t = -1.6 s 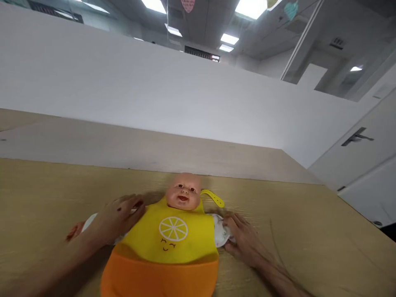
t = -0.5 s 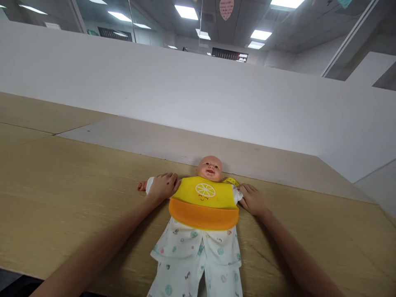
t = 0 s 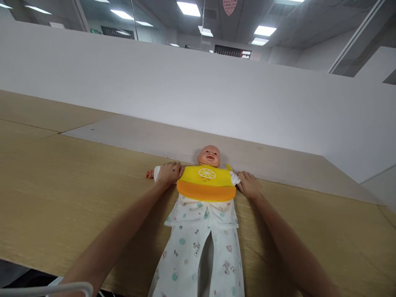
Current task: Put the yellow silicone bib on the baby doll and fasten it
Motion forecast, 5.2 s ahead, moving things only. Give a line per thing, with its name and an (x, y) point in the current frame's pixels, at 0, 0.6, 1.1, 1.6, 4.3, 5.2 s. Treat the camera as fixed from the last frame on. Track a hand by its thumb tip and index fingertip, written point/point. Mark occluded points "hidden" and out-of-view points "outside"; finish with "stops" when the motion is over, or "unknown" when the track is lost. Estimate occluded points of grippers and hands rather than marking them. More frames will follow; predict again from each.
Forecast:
left hand: (182, 167)/(179, 169) (183, 165)/(181, 167) (182, 163)/(181, 162) (187, 160)/(188, 162) (194, 162)/(193, 163) (193, 160)/(193, 160)
right hand: (236, 181)/(237, 176) (236, 178)/(236, 172) (241, 182)/(238, 176) (229, 163)/(229, 173) (219, 168)/(218, 167) (224, 167)/(224, 156)

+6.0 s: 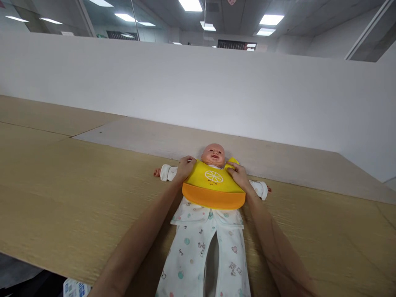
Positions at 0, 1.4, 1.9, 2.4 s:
right hand: (228, 169)/(226, 163) (228, 155)/(226, 158) (228, 154)/(230, 154) (229, 162)/(227, 158)

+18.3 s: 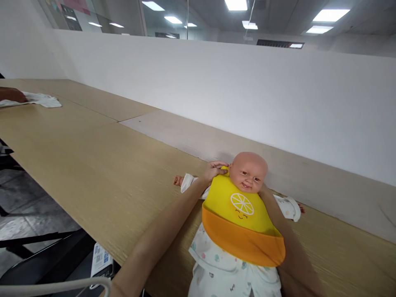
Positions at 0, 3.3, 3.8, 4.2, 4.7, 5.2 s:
yellow silicone bib with orange pocket: (241, 219) (236, 215) (235, 215) (235, 213) stops

